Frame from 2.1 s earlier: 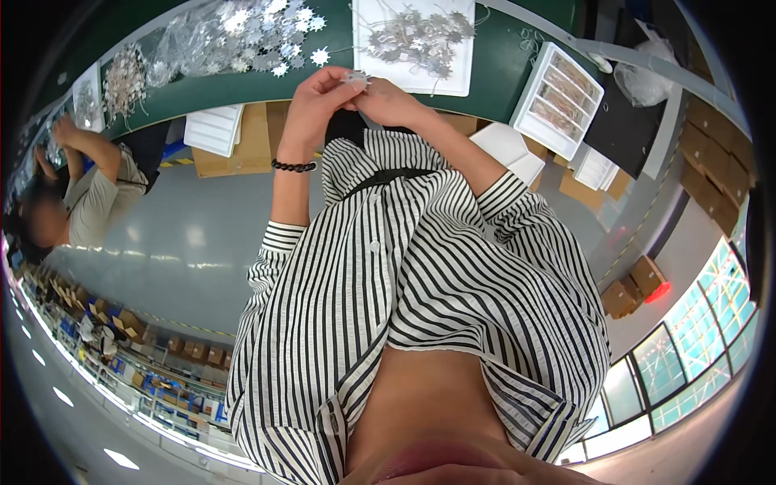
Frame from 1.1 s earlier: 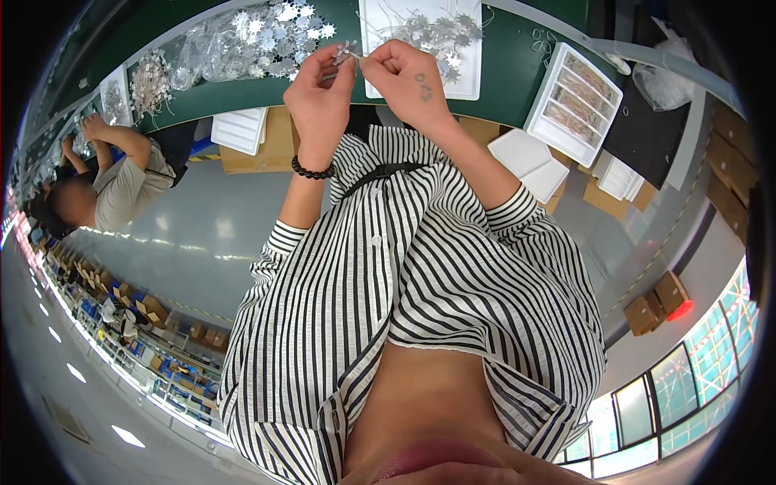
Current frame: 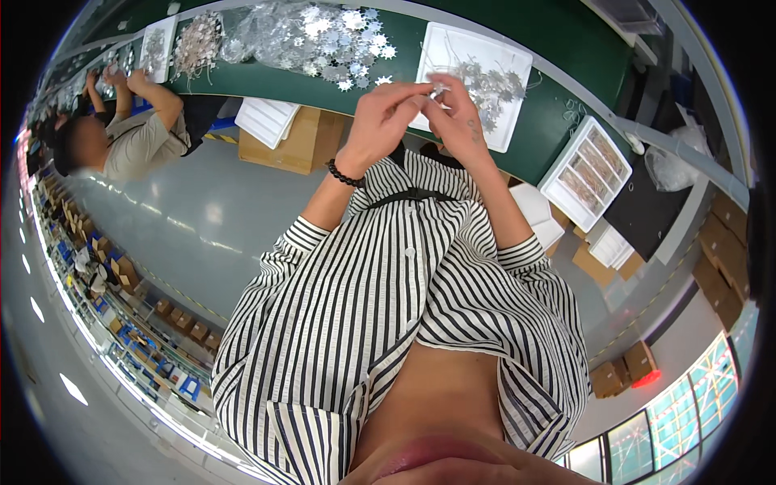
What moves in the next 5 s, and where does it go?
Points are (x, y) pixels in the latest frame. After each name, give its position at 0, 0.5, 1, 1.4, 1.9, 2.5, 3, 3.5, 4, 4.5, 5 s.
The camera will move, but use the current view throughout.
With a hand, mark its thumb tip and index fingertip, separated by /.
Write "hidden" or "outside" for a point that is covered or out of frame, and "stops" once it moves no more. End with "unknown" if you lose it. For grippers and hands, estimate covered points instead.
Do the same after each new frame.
silver star ornament: (436, 91) (467, 79) hidden hidden hidden hidden hidden hidden hidden hidden hidden
handful of silver star ornaments: hidden hidden hidden hidden (338, 67) (350, 64) (353, 60) (376, 79) (369, 98) (372, 96) (377, 94)
left hand: (414, 104)/(424, 87) (397, 77)/(400, 64) (351, 75)/(338, 91) (353, 64)/(352, 78) (326, 61)/(331, 66) (339, 57)/(341, 57) (339, 48)/(355, 48) (354, 67)/(357, 67) (354, 85)/(365, 85) (356, 83)/(366, 81) (362, 79)/(374, 80)
right hand: (425, 102)/(424, 98) (458, 88)/(464, 79) (492, 119)/(498, 118) (548, 141)/(549, 140) (582, 175)/(578, 173) (580, 167)/(579, 167) (586, 163)/(588, 161) (589, 164)/(593, 162) (593, 159)/(595, 154) (595, 158)/(595, 161) (597, 163)/(600, 165)

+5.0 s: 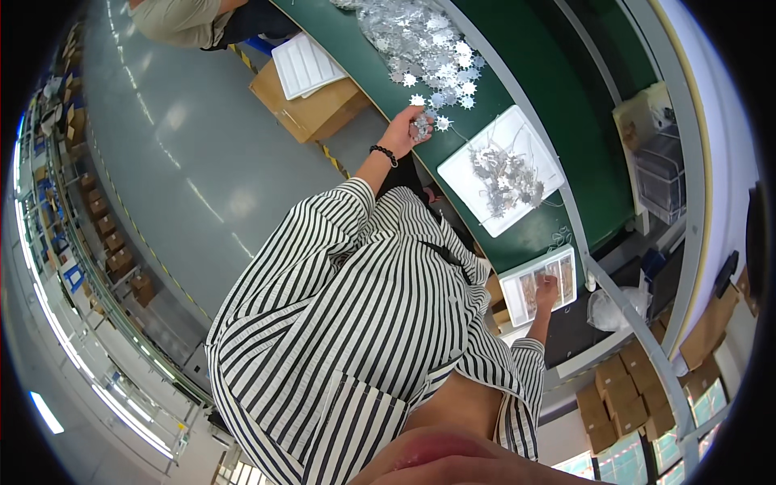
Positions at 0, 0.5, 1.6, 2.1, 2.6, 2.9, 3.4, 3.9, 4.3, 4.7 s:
handful of silver star ornaments: (421, 127) (420, 128) (389, 137) (397, 129) (417, 149) (430, 130) (415, 73) (410, 68) stops
left hand: (420, 107)/(428, 114) (418, 108)/(424, 116) (392, 120)/(395, 124) (400, 113)/(404, 119) (416, 131)/(419, 134) (434, 111)/(440, 113) (432, 54)/(440, 49) (430, 50)/(440, 41) (428, 62)/(441, 49) (430, 51)/(443, 44)
right hand: (540, 280)/(541, 283) (556, 285)/(554, 284) (545, 219)/(547, 217) (532, 258)/(523, 259) (531, 269)/(525, 267) (545, 282)/(543, 279) (490, 107)/(501, 94) (453, 63)/(455, 58) (456, 66)/(459, 57) (450, 65)/(454, 58)

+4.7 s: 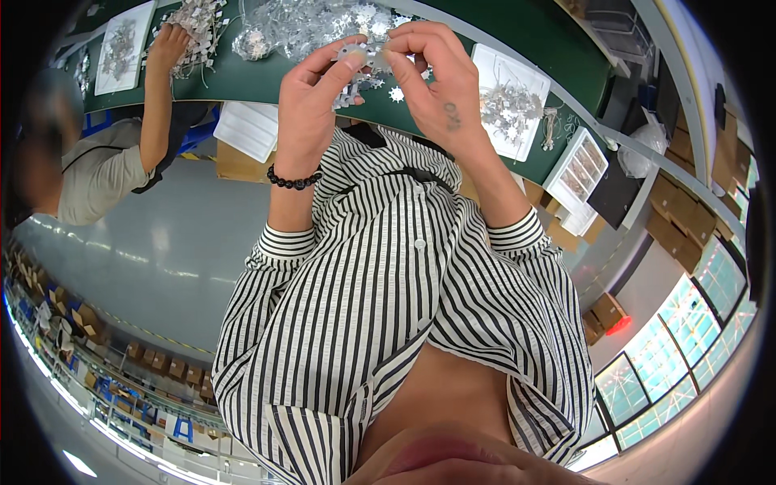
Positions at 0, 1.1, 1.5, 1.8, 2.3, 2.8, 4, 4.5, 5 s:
handful of silver star ornaments: (347, 95) (339, 84) (381, 89) (399, 98) (429, 95) hidden (398, 108) (392, 99) (435, 108)
silver star ornament: (353, 55) (340, 42) (397, 56) (413, 62) (417, 70) (392, 63) (501, 79) stops
string with white tag: (382, 47) (401, 39) (421, 54) (429, 71) (444, 74) (474, 97) hidden hidden hidden
left hand: (358, 59)/(362, 39) (359, 50)/(367, 32) (400, 58)/(407, 51) (419, 66)/(417, 62) (440, 74)/(434, 69) (441, 67)/(431, 56) (408, 85)/(413, 81) (398, 75)/(400, 74) (445, 85)/(445, 85)
right hand: (390, 61)/(389, 51) (426, 52)/(431, 39) (428, 70)/(431, 51) (432, 86)/(438, 70) (437, 97)/(442, 67) (487, 131)/(496, 111) (514, 124)/(514, 116) (547, 140)/(553, 127) (557, 136)/(556, 132)

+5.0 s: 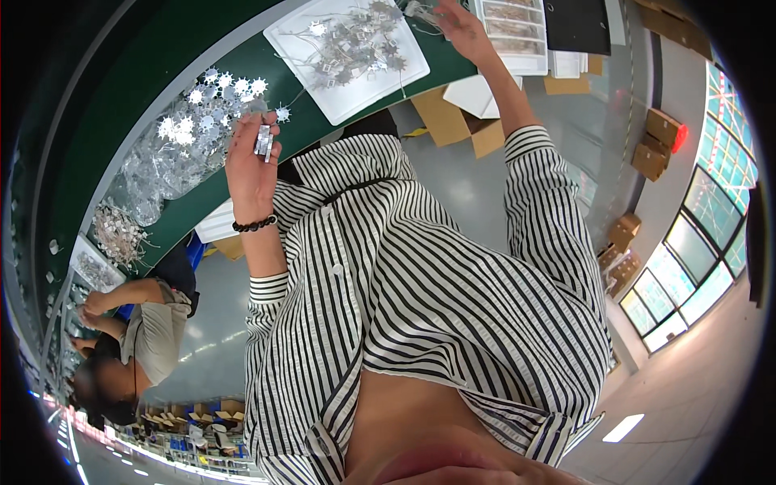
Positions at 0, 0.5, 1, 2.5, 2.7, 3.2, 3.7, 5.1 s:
handful of silver star ornaments: (263, 143) (259, 142) (350, 112) hidden hidden hidden hidden (326, 149)
bundle of strings with white tags: (423, 13) (424, 20) outside (448, 13) stops
silver star ornament: hidden hidden (338, 79) (376, 40) (379, 43) (385, 48) (405, 32) hidden
left hand: (250, 120)/(255, 114) (254, 116)/(255, 109) (336, 95)/(328, 90) (383, 53)/(371, 48) (386, 55)/(374, 49) (390, 60)/(378, 48) (410, 49)/(415, 46) (316, 150)/(310, 136)
right hand: (442, 12)/(439, 7) (438, 7)/(441, 10) outside (398, 35)/(396, 35) (397, 42)/(396, 42) (400, 43)/(400, 42) (410, 37)/(403, 32) outside

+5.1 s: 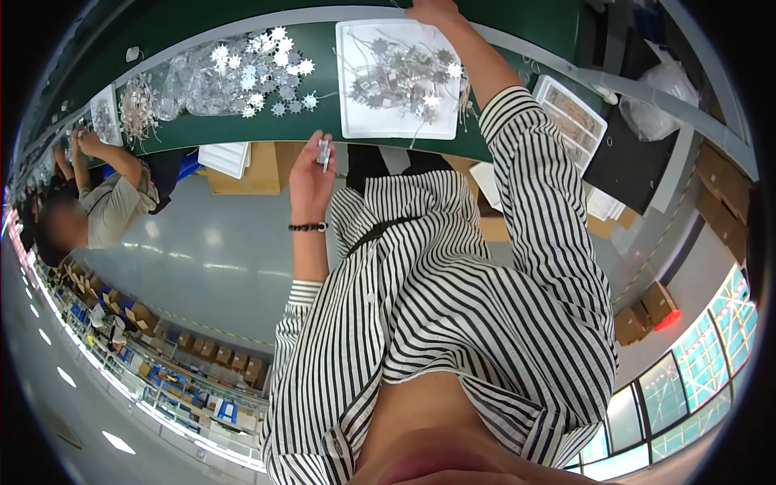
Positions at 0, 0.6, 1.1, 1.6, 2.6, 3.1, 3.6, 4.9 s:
handful of silver star ornaments: (325, 152) (327, 126) (348, 148) (350, 160) (351, 159) (338, 148) (306, 145) hidden
silver star ornament: hidden (309, 99) (345, 108) (347, 115) (336, 115) (331, 114) (300, 109) (263, 150)
string with white tag: hidden (390, 59) (386, 102) (391, 108) (401, 147) (400, 123) (351, 109) hidden
left hand: (315, 147)/(321, 133) (288, 98)/(328, 84) (320, 94)/(359, 95) (330, 100)/(365, 107) (347, 114)/(362, 136) (322, 104)/(350, 117) (282, 115)/(307, 120) (251, 144)/(261, 148)
right hand: (407, 9)/outside (409, 47)/(394, 47) (376, 127)/(378, 119) (383, 132)/(384, 127) (372, 141)/(364, 140) (362, 128)/(353, 125) (319, 119)/(313, 114) (298, 167)/(296, 161)

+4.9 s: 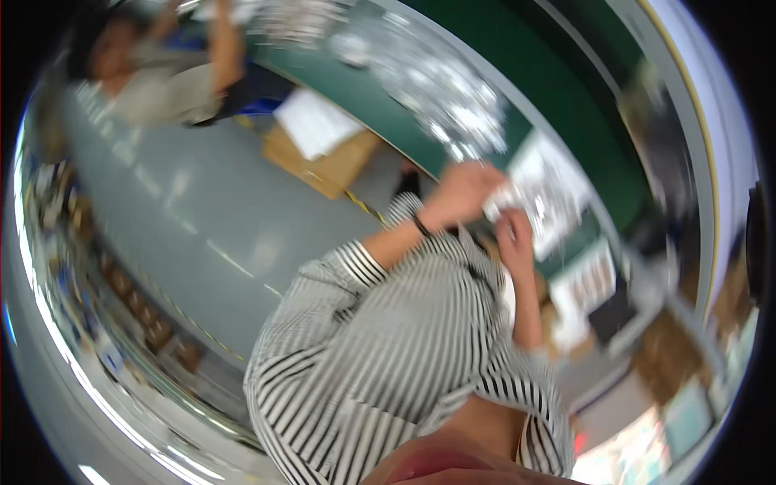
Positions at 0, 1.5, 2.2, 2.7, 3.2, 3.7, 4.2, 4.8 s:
handful of silver star ornaments: hidden (331, 113) (477, 213) (491, 225) (477, 212) (527, 216) (575, 221) hidden
bundle of strings with white tags: hidden hidden (542, 203) (549, 198) (567, 199) (587, 207) (581, 225) (572, 233)
left hand: (500, 187)/(492, 191) (339, 114)/(343, 97) (484, 200)/(488, 199) (498, 214)/(500, 214) (486, 201)/(488, 203) (545, 203)/(540, 202) (582, 232)/(582, 222) (579, 234)/(570, 238)
right hand: (500, 223)/(499, 217) (536, 231)/(535, 226) (560, 203)/(557, 207) (545, 204)/(545, 216) (570, 211)/(565, 213) (588, 227)/(583, 224) (587, 242)/(581, 238) (574, 246)/(568, 238)

